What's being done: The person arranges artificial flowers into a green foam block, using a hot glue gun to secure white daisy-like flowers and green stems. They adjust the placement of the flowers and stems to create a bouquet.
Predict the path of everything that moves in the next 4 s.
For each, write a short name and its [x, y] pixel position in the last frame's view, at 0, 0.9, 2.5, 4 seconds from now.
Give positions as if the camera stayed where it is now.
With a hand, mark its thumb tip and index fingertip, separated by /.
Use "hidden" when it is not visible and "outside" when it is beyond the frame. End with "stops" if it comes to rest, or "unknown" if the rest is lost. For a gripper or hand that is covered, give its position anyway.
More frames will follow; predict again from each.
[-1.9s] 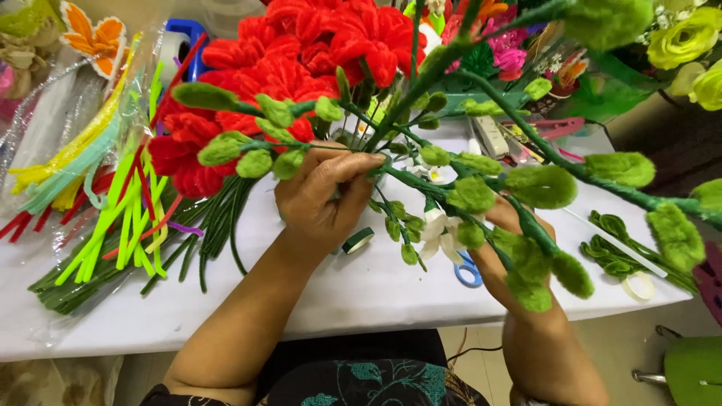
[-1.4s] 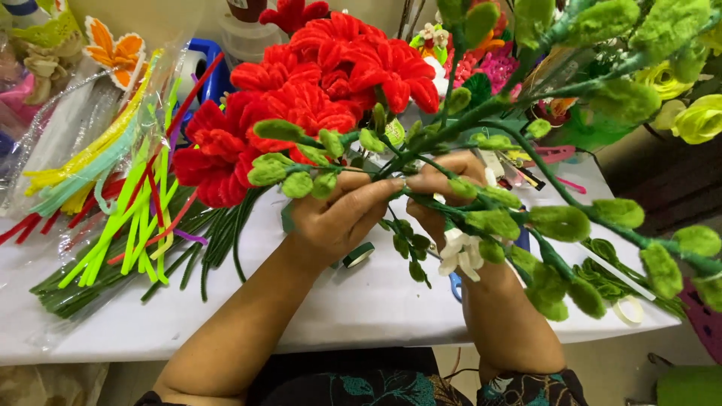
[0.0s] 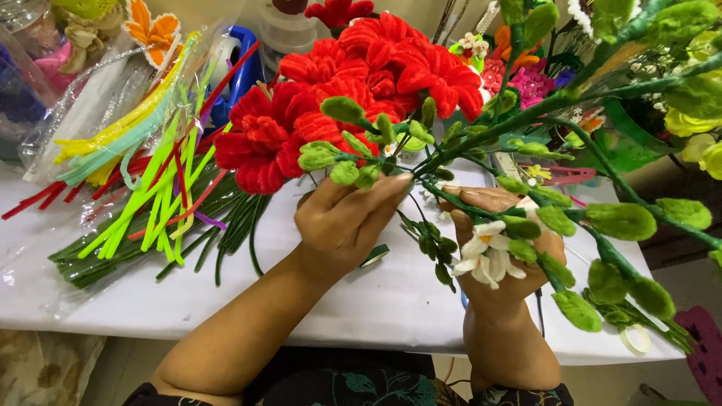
tall green leafy pipe-cleaner branch with white blossoms: [446, 156] [445, 161] [458, 141] [456, 132]
left hand: [397, 193]/[408, 183] [435, 190]/[424, 190] [444, 193]/[464, 185] [418, 182]/[413, 183]
right hand: [476, 249]/[454, 222] [482, 237]/[453, 218] [492, 246]/[509, 233] [493, 210]/[506, 202]

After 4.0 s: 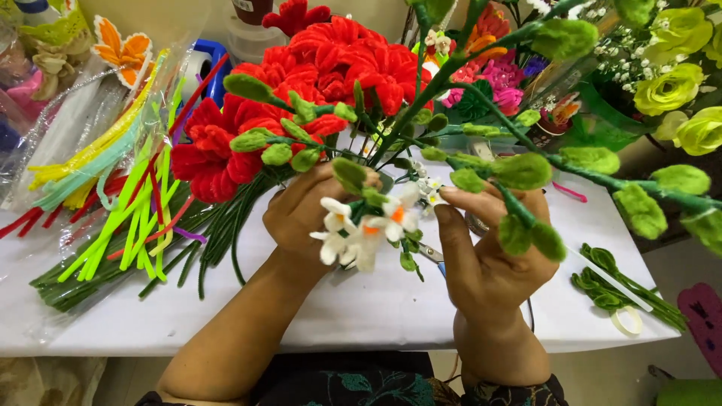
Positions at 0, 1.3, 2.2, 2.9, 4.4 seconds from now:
tall green leafy pipe-cleaner branch with white blossoms: [400, 130] [408, 131] [404, 135] [412, 153] [339, 142]
green foam block: [312, 220] [312, 220] [312, 220] [312, 220] [363, 192]
left hand: [368, 182]/[364, 183] [378, 184]/[377, 174] unknown
right hand: [446, 204]/[456, 195] [402, 222]/[406, 183] [370, 173]/[387, 175] [432, 226]/[427, 205] [468, 206]/[502, 174]

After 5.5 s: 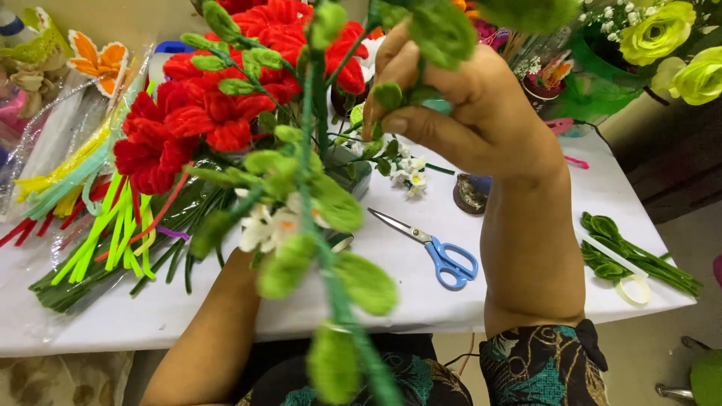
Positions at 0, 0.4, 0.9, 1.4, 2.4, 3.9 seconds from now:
tall green leafy pipe-cleaner branch with white blossoms: [316, 130] [317, 131] [304, 132] [340, 135] [343, 136] [311, 100]
green foam block: [342, 180] [321, 187] [319, 189] [316, 190] [300, 201] [283, 226]
left hand: [277, 215]/[267, 204] [300, 199]/[288, 183] [316, 202]/[304, 181] [311, 205]/[303, 176] [309, 207]/[303, 188] [314, 38]/[282, 92]
right hand: [381, 117]/[379, 112] [455, 110]/[445, 71] [332, 182]/[338, 159] [335, 193]/[344, 155] [397, 211]/[451, 143] [345, 98]/[359, 104]

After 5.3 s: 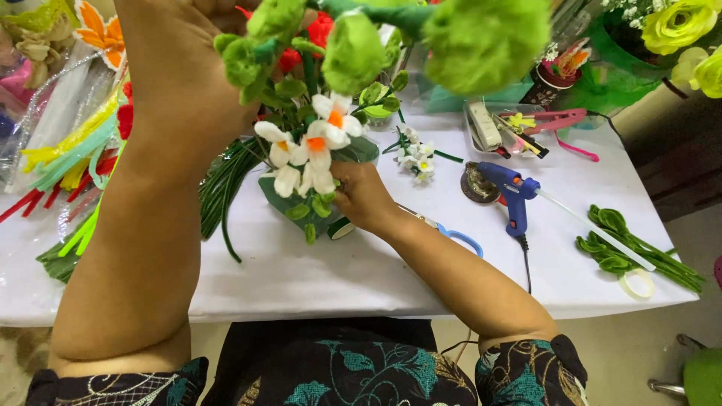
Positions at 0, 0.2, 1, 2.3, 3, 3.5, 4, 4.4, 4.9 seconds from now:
tall green leafy pipe-cleaner branch with white blossoms: [305, 68] [288, 63] [316, 91] [313, 123] [235, 93] [222, 76] stops
green foam block: [316, 192] [319, 190] [293, 195] [316, 194] [312, 182] [316, 176] stops
roll of green floral tape: [341, 228] [341, 228] hidden hidden [428, 207] stops
left hand: [307, 48]/[290, 14] [235, 33]/[204, 17] [298, 38]/[297, 66] [306, 224]/[232, 182] [283, 205]/[249, 140] [245, 257]/[234, 254] [297, 187]/[286, 157] [304, 180]/[286, 143] [358, 226]/[361, 221]
right hand: [333, 190]/[319, 191] [311, 191]/[315, 193] [316, 205]/[307, 189] [382, 203]/[379, 202] [440, 201]/[431, 189] [393, 176]/[389, 163] [275, 153]/[280, 119] [357, 169]/[365, 102] [432, 155]/[429, 146]

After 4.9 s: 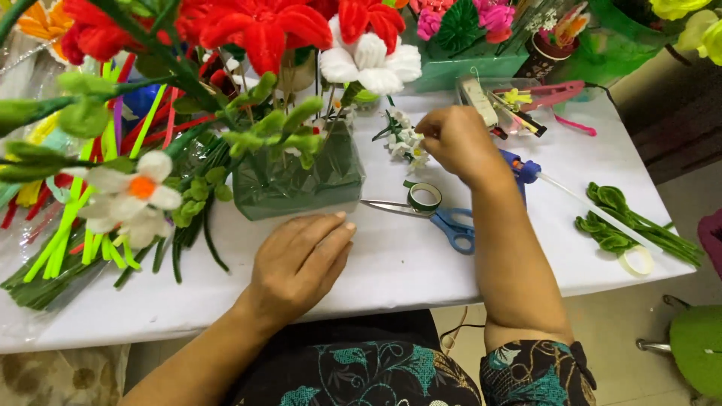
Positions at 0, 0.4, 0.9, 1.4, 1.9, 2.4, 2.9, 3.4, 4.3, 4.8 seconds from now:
tall green leafy pipe-cleaner branch with white blossoms: [186, 79] [186, 79] [186, 79] [186, 79] [186, 79] [186, 79] [186, 79] [186, 79] [146, 61] [143, 59]
sprig of white daisies with orange centres: hidden hidden hidden [405, 201] [349, 252] [338, 232] [426, 236] [374, 84] [274, 121] [256, 121]
left hand: [353, 232]/[357, 228] [378, 236]/[385, 227] [367, 229]/[374, 216] [379, 201]/[380, 190] [337, 260]/[336, 248] [298, 249]/[302, 232] [322, 270]/[286, 233] [259, 174]/[225, 144] [220, 137]/[216, 123] [225, 134]/[210, 115]
right hand: [427, 140]/[423, 131] [383, 102]/[385, 85] [372, 88]/[368, 74] [413, 186]/[405, 183] [379, 272]/[387, 220] [353, 267]/[400, 174] [444, 238]/[466, 187] [388, 98]/[402, 38] [303, 134]/[299, 70] [295, 132]/[294, 74]

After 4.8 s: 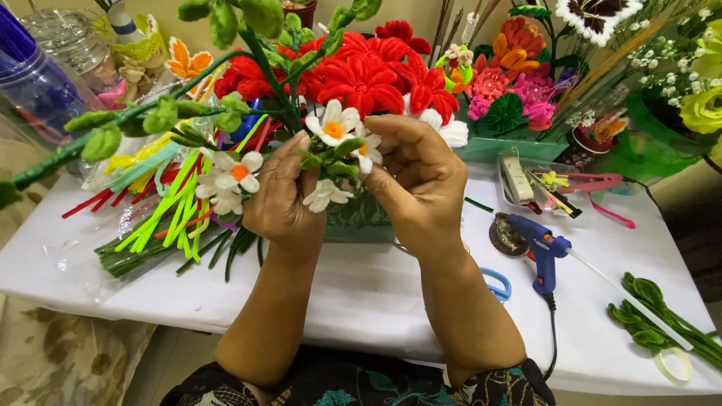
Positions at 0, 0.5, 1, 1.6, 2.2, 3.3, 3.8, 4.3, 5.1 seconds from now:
tall green leafy pipe-cleaner branch with white blossoms: [280, 101] [284, 102] [285, 99] [286, 90] [292, 100] [280, 112] [267, 111] [262, 111] [282, 121]
sprig of white daisies with orange centres: [338, 152] [348, 150] [344, 145] [334, 150] [347, 151] [312, 153] [288, 161] [286, 176] [323, 184]
blue hot glue gun: [541, 245] [541, 245] [541, 245] [541, 245] [541, 245] [541, 245] [541, 245] [543, 247] [520, 198]
left hand: [313, 158]/[306, 144] [318, 154]/[312, 144] [318, 154]/[311, 143] [326, 164]/[301, 144] [323, 153]/[314, 141] [305, 158]/[298, 161] [291, 198]/[270, 168] [270, 184]/[266, 161] [303, 168]/[298, 172]
right hand: [365, 164]/[373, 125] [372, 156]/[389, 121] [376, 180]/[400, 115] [369, 173]/[381, 139] [374, 176]/[391, 141] [510, 219]/[537, 185] [611, 303]/[622, 303] [533, 263]/[545, 263] [513, 229]/[498, 204]

